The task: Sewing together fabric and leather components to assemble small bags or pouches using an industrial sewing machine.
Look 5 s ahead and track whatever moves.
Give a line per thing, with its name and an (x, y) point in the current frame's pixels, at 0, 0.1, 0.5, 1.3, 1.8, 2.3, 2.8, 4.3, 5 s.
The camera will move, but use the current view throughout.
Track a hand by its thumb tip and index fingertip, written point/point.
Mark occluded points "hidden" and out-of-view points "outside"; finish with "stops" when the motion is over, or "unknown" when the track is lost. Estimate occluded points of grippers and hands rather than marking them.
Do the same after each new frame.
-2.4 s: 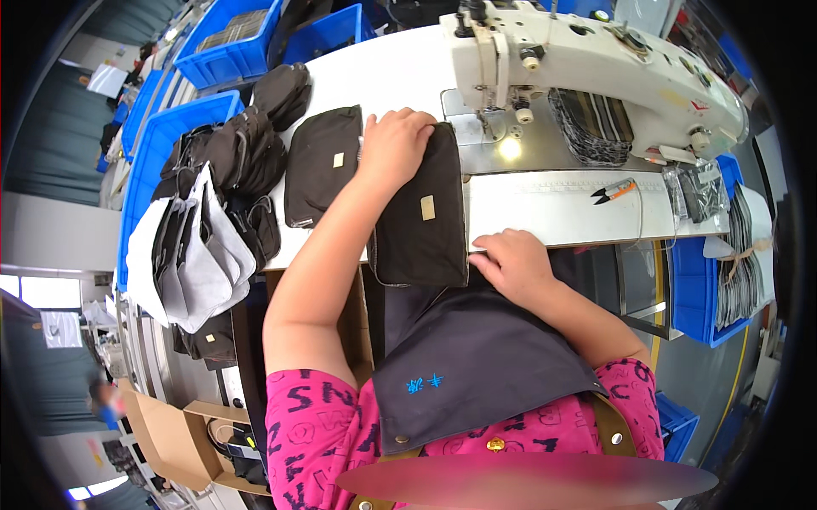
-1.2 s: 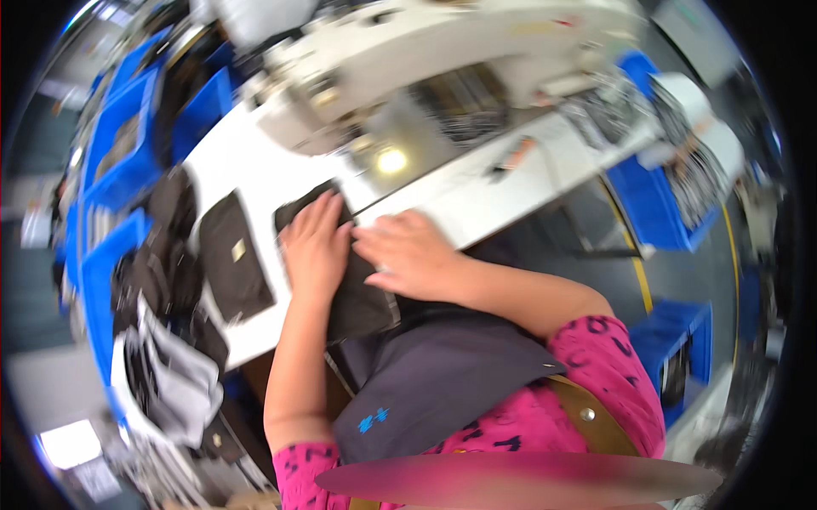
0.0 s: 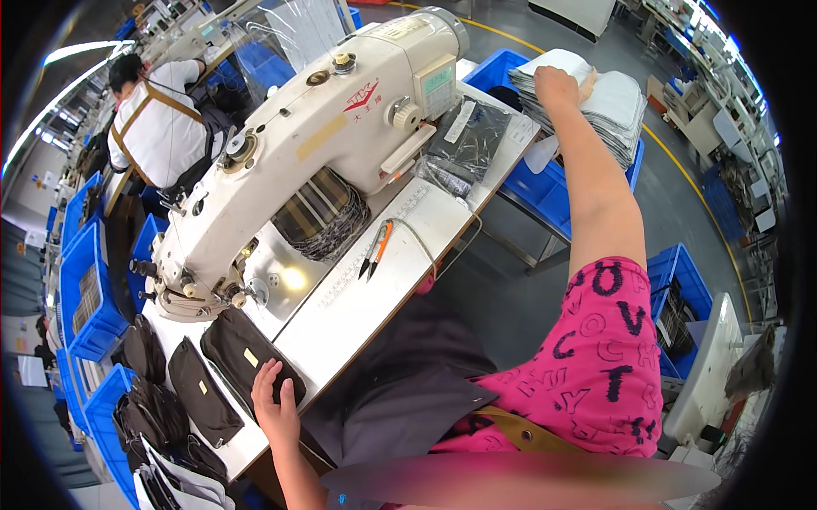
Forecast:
dark brown zip pouch with gold label: (250, 358) (250, 358) (250, 358) (250, 358) (250, 358) (250, 358) hidden (309, 372) (315, 370)
dark fabric panel with white backing: (587, 84) (588, 84) (586, 79) (614, 55) (318, 349) (215, 452) (216, 379) (249, 395) (256, 395)
left hand: (288, 382)/(279, 367) (288, 381)/(279, 365) (287, 384)/(280, 368) (296, 368)/(289, 350) (349, 380)/(328, 334) (162, 452)/(161, 446) (191, 319)/(187, 310) (252, 322)/(246, 324) (267, 317)/(262, 319)
right hand: (540, 79)/(540, 79) (541, 77)/(542, 79) (550, 69)/(549, 72) (649, 45)/(639, 36) (352, 379)/(348, 373) (319, 456)/(321, 442) (293, 396)/(298, 390) (304, 342)/(278, 314) (313, 350)/(289, 345)

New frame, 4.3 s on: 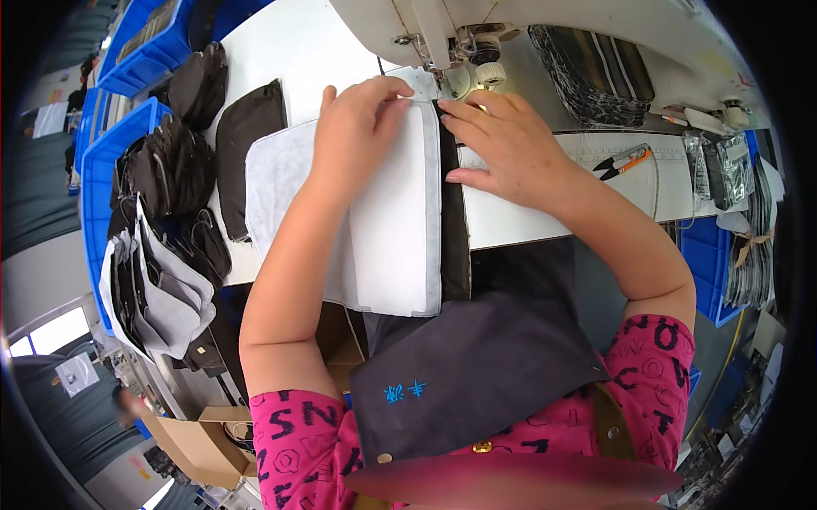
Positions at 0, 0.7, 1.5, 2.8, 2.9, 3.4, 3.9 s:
dark fabric panel with white backing: (355, 207) (362, 212) (365, 213) (372, 192) stops
left hand: (412, 108)/(398, 105) (428, 114)/(417, 113) (425, 109)/(418, 109) (428, 86)/(425, 80) (429, 85)/(427, 78) (428, 81)/(426, 72) (427, 82)/(422, 67)
right hand: (458, 175)/(452, 122) (465, 193)/(444, 168) (470, 192)/(444, 132) (477, 162)/(453, 105) (478, 161)/(452, 105) (478, 156)/(452, 102) (475, 152)/(453, 102)

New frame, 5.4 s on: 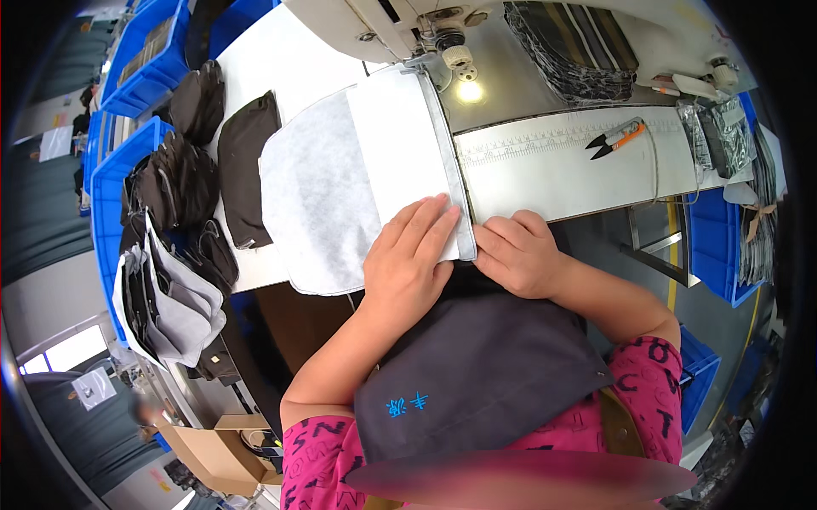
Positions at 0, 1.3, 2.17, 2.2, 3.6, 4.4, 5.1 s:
dark fabric panel with white backing: (364, 181) (341, 155) (325, 107) (325, 106) (320, 78) (315, 71) (308, 65)
left hand: (436, 257)/(452, 211) (442, 233)/(458, 188) (427, 158)/(440, 127) (426, 154)/(439, 123) (423, 121)/(428, 110) (406, 114)/(426, 99) (401, 92)/(417, 79)
right hand: (486, 260)/(480, 247) (481, 245)/(472, 227) (465, 184)/(454, 153) (465, 182)/(453, 150) (471, 115)/(449, 107) (471, 116)/(445, 100) (473, 112)/(447, 94)

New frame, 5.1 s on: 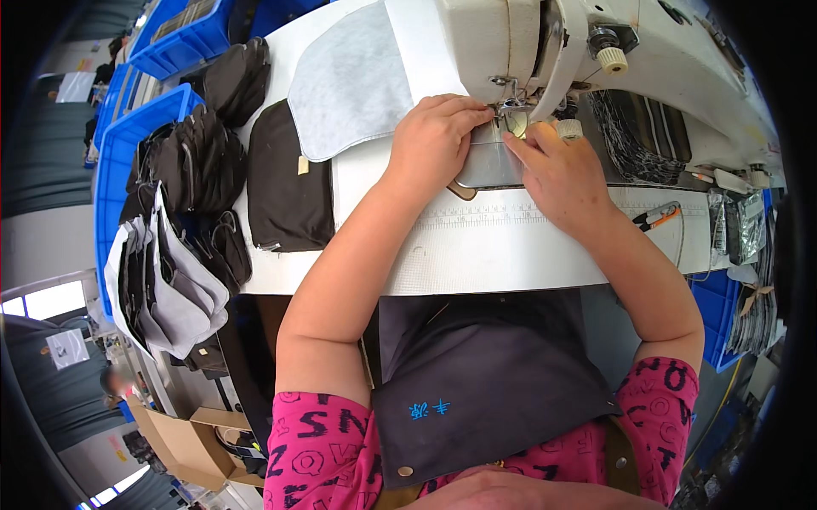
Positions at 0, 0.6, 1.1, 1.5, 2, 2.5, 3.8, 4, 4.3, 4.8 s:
dark fabric panel with white backing: (389, 74) (386, 77) (367, 82) (332, 93) (68, 155) (92, 334) (104, 360) stops
left hand: (467, 125)/(486, 117) (468, 127)/(488, 119) (435, 120)/(447, 84) (419, 122)/(412, 92) (125, 145)/(139, 142) (127, 293)/(108, 288) (421, 245)/(406, 207) stops
right hand: (531, 163)/(512, 140) (533, 161)/(514, 140) (532, 159)/(515, 139) (531, 156)/(515, 139) (527, 148)/(514, 135) (528, 146)/(516, 132) (774, 247)/(779, 250) (772, 237)/(772, 239) (774, 242)/(772, 246) (776, 246)/(776, 245)

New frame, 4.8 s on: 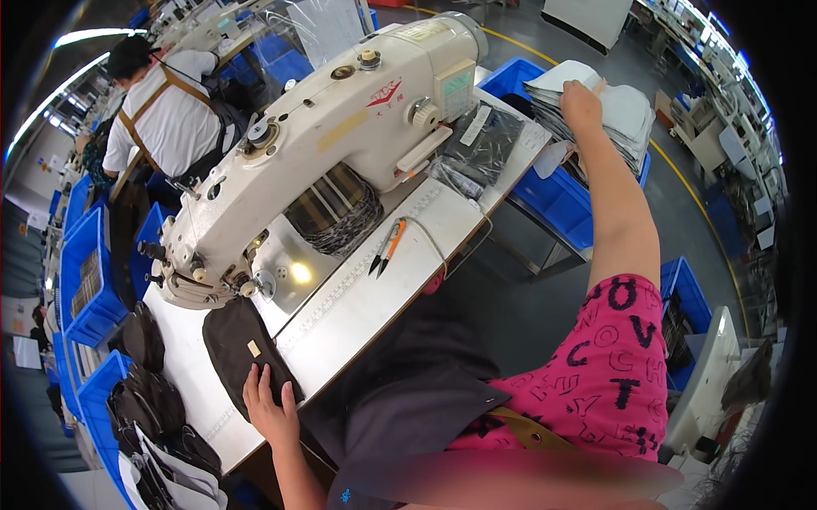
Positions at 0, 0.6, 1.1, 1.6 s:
dark brown zip pouch with gold label: (249, 357) (249, 356) (258, 352) (226, 322)
dark fabric panel with white backing: (592, 93) (574, 91) (533, 66) (201, 437)
right hand: (567, 94)/(569, 92) (552, 103)/(550, 90) (659, 101)/(648, 87) (174, 327)/(147, 297)

